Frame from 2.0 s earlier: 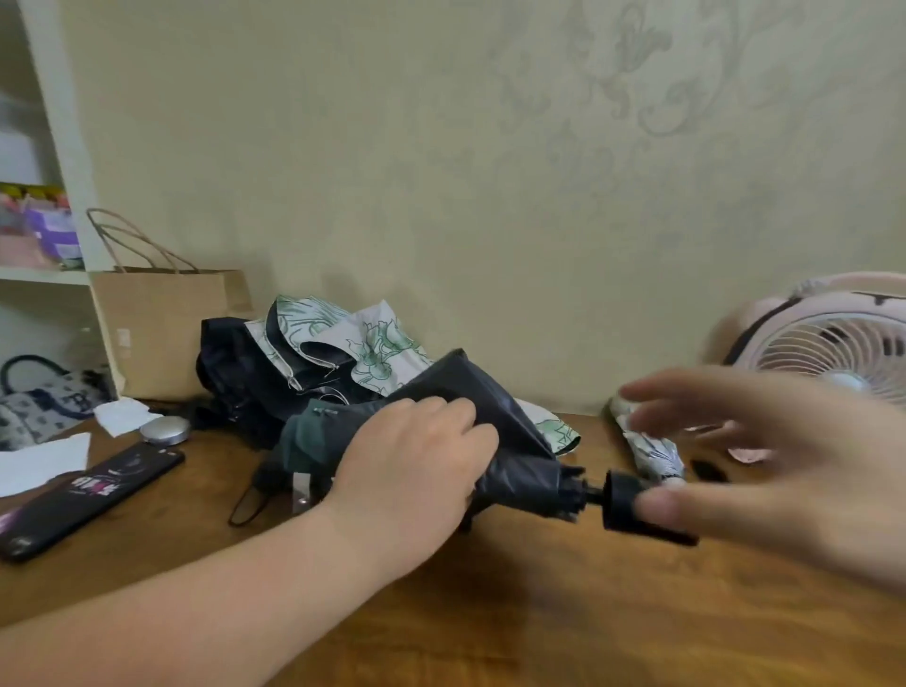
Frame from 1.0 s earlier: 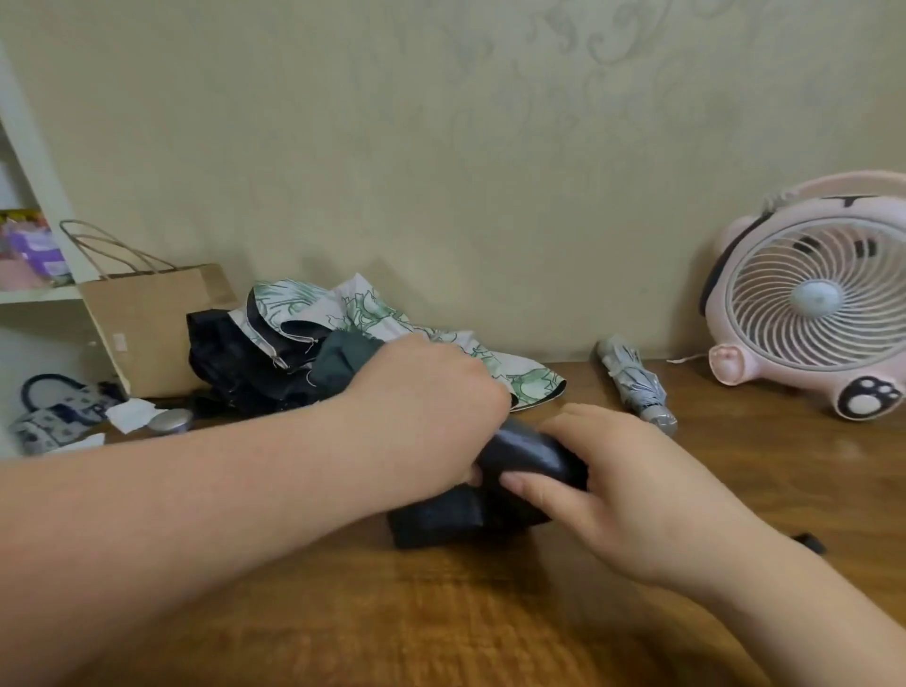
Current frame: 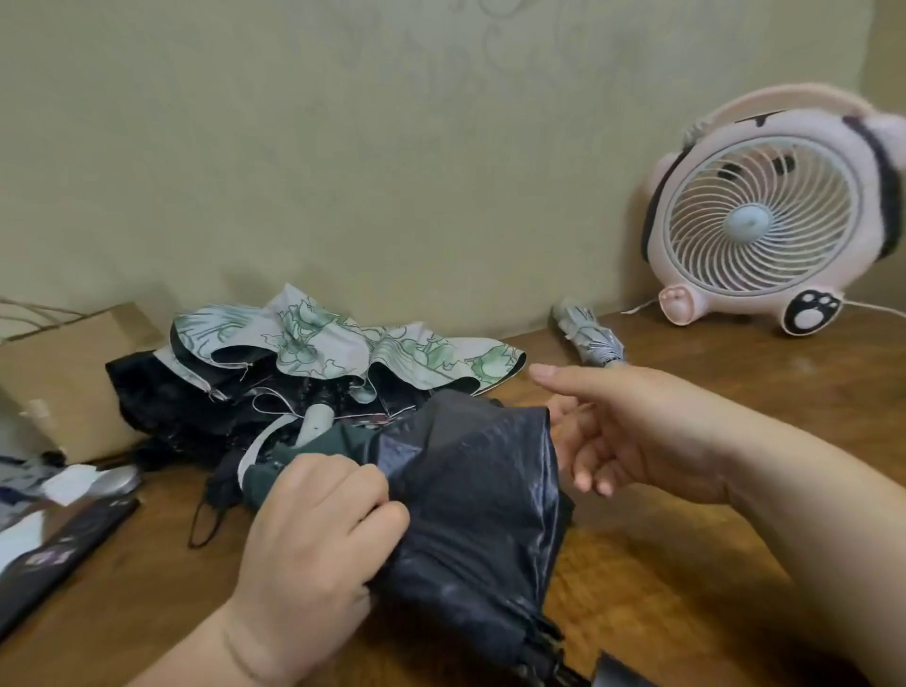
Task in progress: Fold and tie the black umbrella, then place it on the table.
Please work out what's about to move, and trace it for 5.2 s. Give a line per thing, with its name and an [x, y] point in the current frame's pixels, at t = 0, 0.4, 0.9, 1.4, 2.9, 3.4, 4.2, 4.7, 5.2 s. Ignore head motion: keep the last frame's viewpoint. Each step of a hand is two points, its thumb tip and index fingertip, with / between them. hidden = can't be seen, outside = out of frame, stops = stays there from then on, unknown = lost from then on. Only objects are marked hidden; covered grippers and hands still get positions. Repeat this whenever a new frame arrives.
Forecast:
black folding umbrella with dark green lining: [446, 545] [479, 510] [482, 339] [487, 466] [447, 512] [436, 568] [458, 603] [464, 580] [477, 558]
left hand: [360, 518]/[379, 517] [420, 524]/[433, 522] [413, 316]/[427, 329] [480, 500]/[470, 455] [401, 461]/[396, 425] outside/[363, 580] outside/[389, 682] outside [416, 609]/[386, 505]
right hand: [528, 376]/[536, 436] [510, 544]/[484, 375] [532, 348]/[528, 330] [510, 447]/[494, 431] [516, 470]/[536, 429] [558, 568]/[532, 480] outside/[596, 561] [595, 629]/[582, 577] [586, 660]/[590, 631]

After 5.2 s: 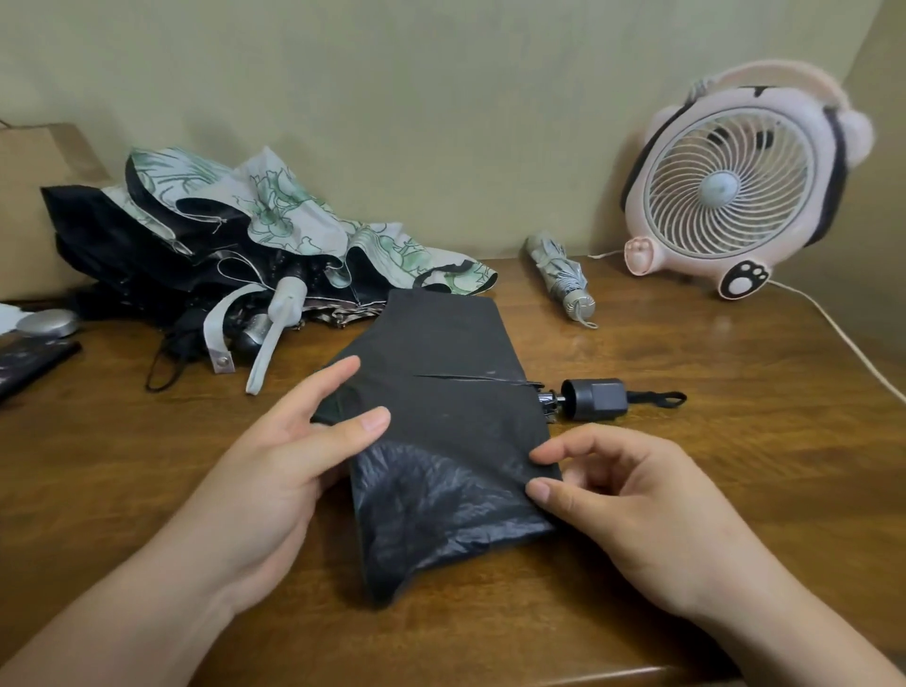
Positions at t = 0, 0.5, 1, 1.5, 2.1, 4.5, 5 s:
black folding umbrella with dark green lining: [453, 404] [451, 404] [447, 406] [449, 410] [485, 405] [458, 341] [437, 350]
left hand: [402, 428]/[372, 357] [375, 411]/[365, 366] [502, 619]/[417, 397] [383, 599]/[398, 608] [486, 445]/[489, 358] [410, 378]/[405, 326] [427, 395]/[398, 352]
right hand: [529, 485]/[535, 466] [518, 501]/[517, 490] [537, 476]/[535, 472] [524, 502]/[514, 491] [554, 432]/[521, 391] [512, 435]/[493, 371] [438, 412]/[444, 363]

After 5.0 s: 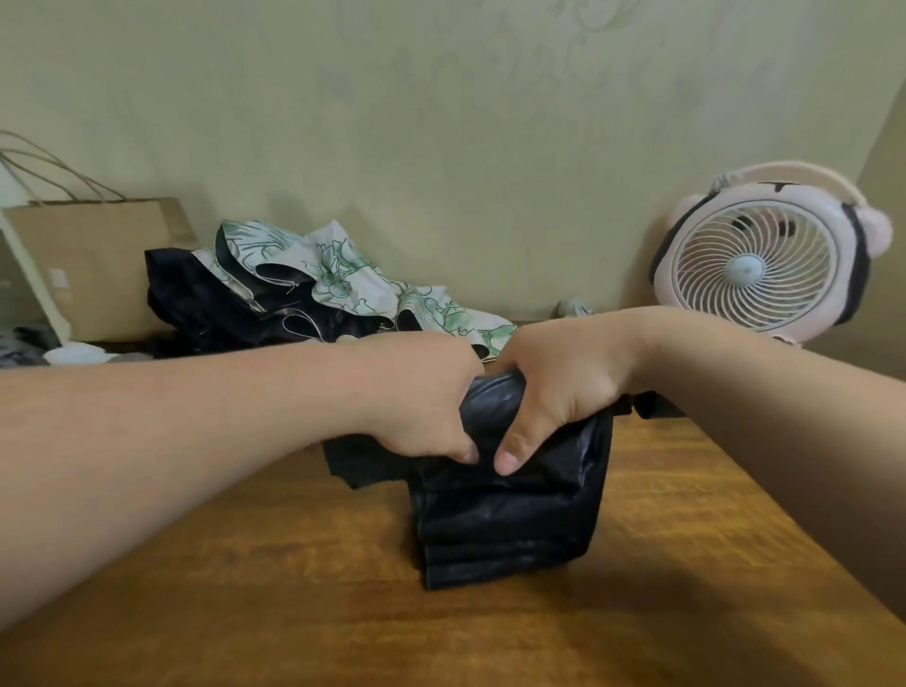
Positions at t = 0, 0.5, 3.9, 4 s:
black folding umbrella with dark green lining: [493, 418] [504, 419] [479, 471] [473, 465]
left hand: [481, 459]/[455, 417] [488, 446]/[444, 407] [465, 437]/[462, 432] [457, 472]/[480, 386]
right hand: [498, 478]/[497, 430] [522, 475]/[519, 445] [452, 410]/[498, 469] [446, 421]/[499, 472]

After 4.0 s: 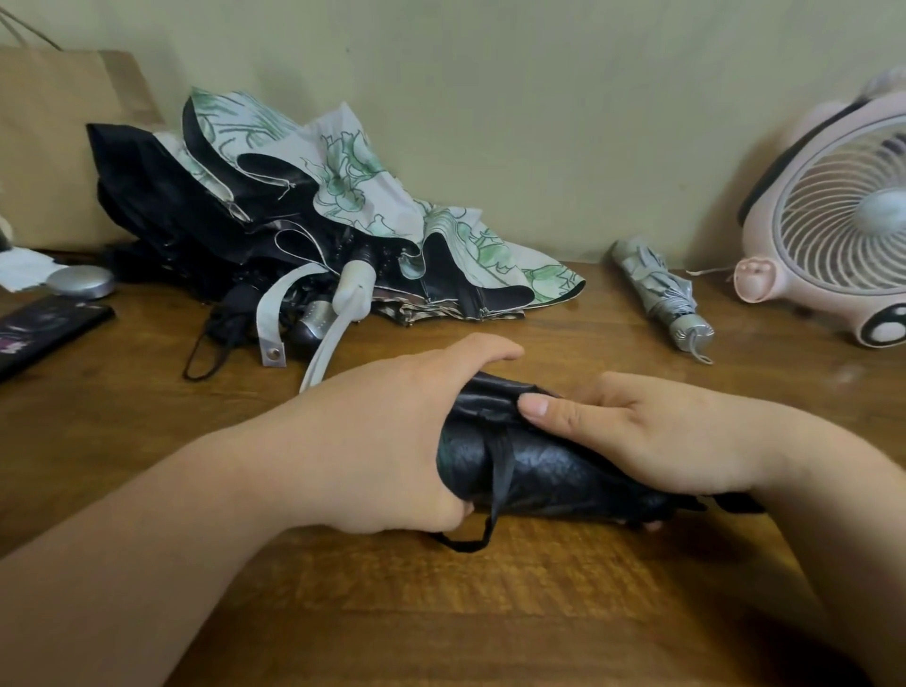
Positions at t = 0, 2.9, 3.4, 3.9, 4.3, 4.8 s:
black folding umbrella with dark green lining: [538, 456] [530, 436] [585, 402] [493, 347] [454, 363] [495, 406]
right hand: [512, 395]/[578, 471] [517, 510]/[537, 488] [656, 417]/[621, 539] [467, 451]/[450, 404] [410, 499]/[473, 496] [550, 286]/[532, 220]

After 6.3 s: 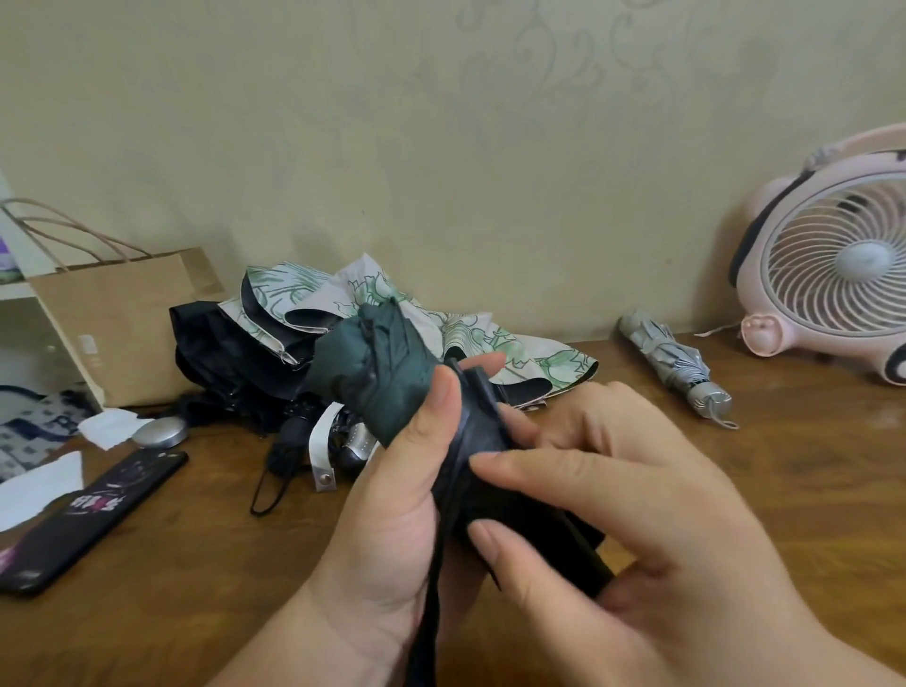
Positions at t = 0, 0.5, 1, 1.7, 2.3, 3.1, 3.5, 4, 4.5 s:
black folding umbrella with dark green lining: [488, 503] [455, 476] [471, 491] [484, 506] [478, 589] [466, 569] [429, 535] [428, 553] [433, 563]
left hand: [450, 385]/[512, 354] [415, 353]/[447, 380] [453, 342]/[475, 391] [456, 342]/[486, 428] [538, 426]/[568, 490] [552, 531]/[508, 459] [496, 466]/[497, 477] [498, 500]/[510, 480] [519, 515]/[513, 504]
right hand: [494, 541]/[481, 486] [474, 572]/[472, 509] [476, 634]/[473, 521] [471, 543]/[494, 488] [504, 507]/[511, 491] [552, 481]/[549, 483] [542, 481]/[552, 488] [541, 491]/[546, 493] [539, 487]/[541, 489]

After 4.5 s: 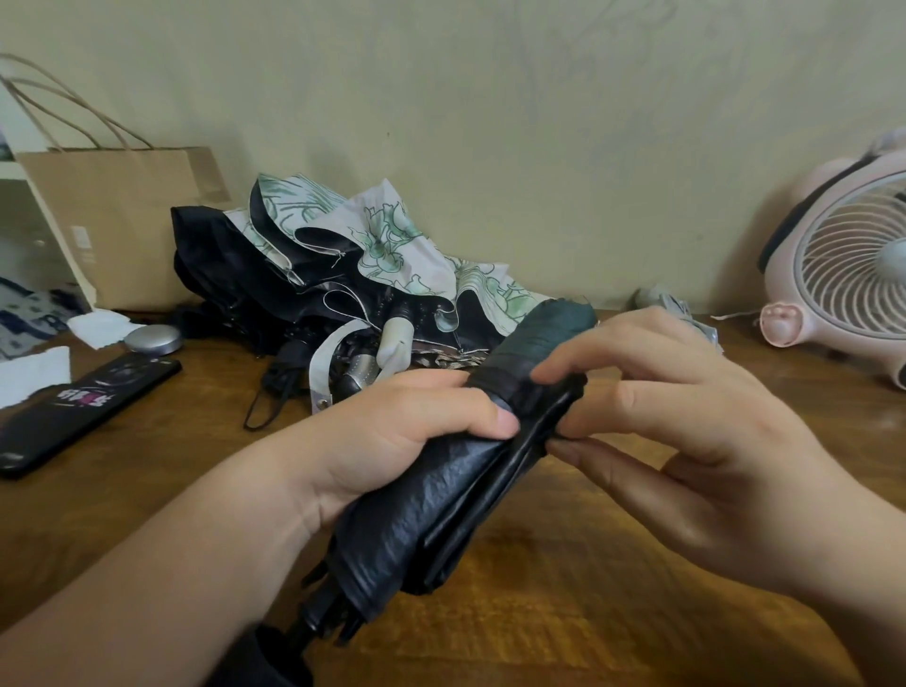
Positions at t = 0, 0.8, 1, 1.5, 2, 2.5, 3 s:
black folding umbrella with dark green lining: [439, 489] [451, 504] [456, 523] [465, 531] [474, 572] [510, 556] [460, 441]
left hand: [538, 451]/[530, 441] [539, 453]/[543, 457] [515, 439]/[523, 442] [550, 509]/[567, 468] [568, 543]/[565, 507] [588, 472]/[612, 473] [437, 313]/[458, 330]
right hand: [560, 428]/[560, 431] [571, 440]/[572, 440] [569, 440]/[567, 443] [555, 439]/[554, 442] [552, 478]/[622, 371] [563, 443]/[570, 342] [477, 424]/[503, 383]

